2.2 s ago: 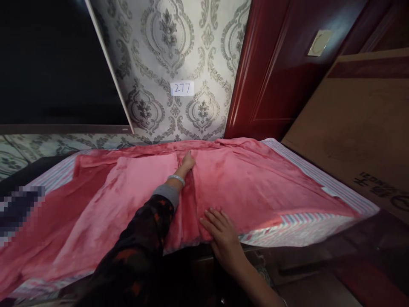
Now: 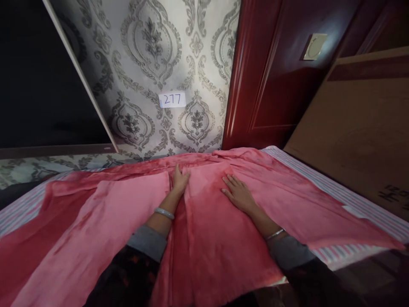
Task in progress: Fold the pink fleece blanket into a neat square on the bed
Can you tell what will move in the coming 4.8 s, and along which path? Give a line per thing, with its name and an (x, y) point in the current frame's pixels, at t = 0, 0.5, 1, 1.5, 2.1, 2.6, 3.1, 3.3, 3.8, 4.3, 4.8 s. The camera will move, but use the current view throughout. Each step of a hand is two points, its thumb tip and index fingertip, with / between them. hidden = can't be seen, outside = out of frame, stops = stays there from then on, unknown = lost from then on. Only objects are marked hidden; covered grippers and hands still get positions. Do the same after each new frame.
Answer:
left hand: (187, 174)/(180, 162) (185, 177)/(191, 172) (188, 179)/(191, 172) unknown
right hand: (222, 189)/(222, 179) (224, 187)/(222, 180) (224, 187)/(223, 180) (218, 214)/(214, 201) (221, 231)/(220, 211) (231, 217)/(230, 201) (228, 195)/(228, 181) (223, 194)/(224, 181) (220, 198)/(221, 186) unknown

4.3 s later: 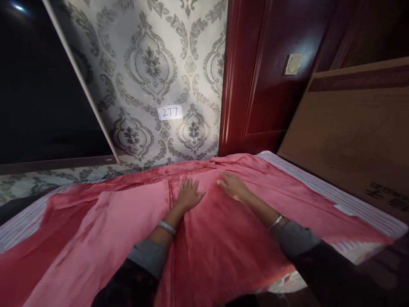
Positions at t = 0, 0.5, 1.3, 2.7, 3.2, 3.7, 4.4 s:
light pink fleece blanket: (178, 232) (176, 238) (177, 232) (178, 233) (179, 236) (177, 240) (173, 244)
left hand: (204, 193)/(198, 182) (204, 191)/(193, 181) (204, 190)/(194, 180) (221, 284)/(216, 240) (94, 281)/(96, 258) (50, 290)/(64, 279) outside/(33, 305)

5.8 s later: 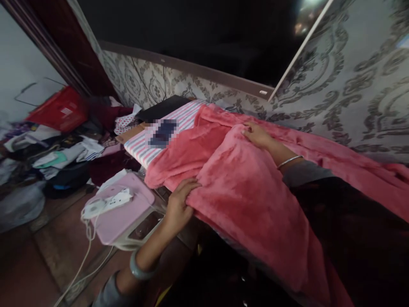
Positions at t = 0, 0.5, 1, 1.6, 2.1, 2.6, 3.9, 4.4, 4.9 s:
light pink fleece blanket: (275, 200) (308, 216) (316, 217) (328, 220) (322, 218) (287, 198) (251, 192) (290, 199) (364, 240)
left hand: (188, 203)/(202, 188) (190, 207)/(204, 188) (191, 204)/(204, 186) (223, 210)/(223, 187) (188, 195)/(195, 181) (183, 200)/(194, 184) (179, 195)/(182, 188) (247, 209)/(263, 193) outside
right hand: (241, 129)/(239, 128) (261, 237)/(247, 215) (300, 249)/(271, 230) (319, 214)/(303, 207) (307, 256)/(296, 252) (256, 144)/(251, 135) (231, 127)/(226, 122) (304, 99)/(297, 94) outside

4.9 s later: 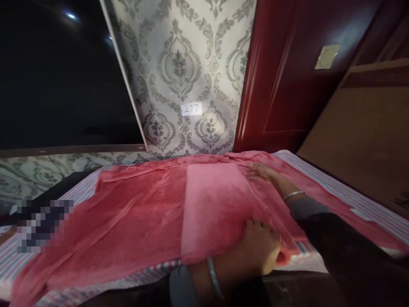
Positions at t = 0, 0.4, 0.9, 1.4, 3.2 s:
light pink fleece blanket: (222, 209) (222, 203) (227, 203) (227, 205) (178, 226)
left hand: (276, 252)/(272, 235) (278, 259)/(278, 243) (200, 208)/(192, 198) (205, 215)/(193, 205) (140, 238)/(135, 227)
right hand: (245, 162)/(245, 164) (242, 174)/(239, 172) (243, 168)/(237, 156) (248, 188)/(247, 173) (230, 182)/(233, 178)

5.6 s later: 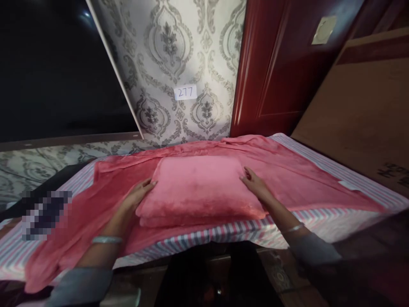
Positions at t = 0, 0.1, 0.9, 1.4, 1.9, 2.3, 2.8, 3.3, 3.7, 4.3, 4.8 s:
right hand: (237, 175)/(240, 166) (243, 181)/(242, 176) (252, 192)/(252, 181) (248, 194)/(246, 186) (250, 193)/(247, 185) (251, 196)/(249, 188) (256, 199)/(252, 197) (251, 199)/(248, 194) (252, 200)/(248, 195) (252, 202)/(244, 191) (248, 198)/(242, 190)

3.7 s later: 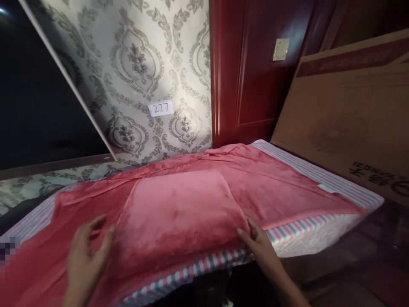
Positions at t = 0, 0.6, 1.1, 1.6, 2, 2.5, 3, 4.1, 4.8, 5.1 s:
left hand: (120, 226)/(114, 220) (214, 170)/(209, 174) (210, 167)/(208, 171) (203, 167)/(202, 167) (172, 187)/(169, 179) (161, 189)/(156, 182) (155, 190)/(152, 185) (186, 242)/(187, 218) (185, 243)/(185, 219) (153, 250)/(155, 230)
right hand: (237, 226)/(233, 217) (238, 228)/(230, 213) (233, 222)/(229, 210) (240, 221)/(238, 209) (202, 191)/(204, 174) (200, 195)/(200, 183) (200, 192)/(199, 182) (202, 177)/(201, 171) (201, 221)/(196, 205) (185, 226)/(181, 208)

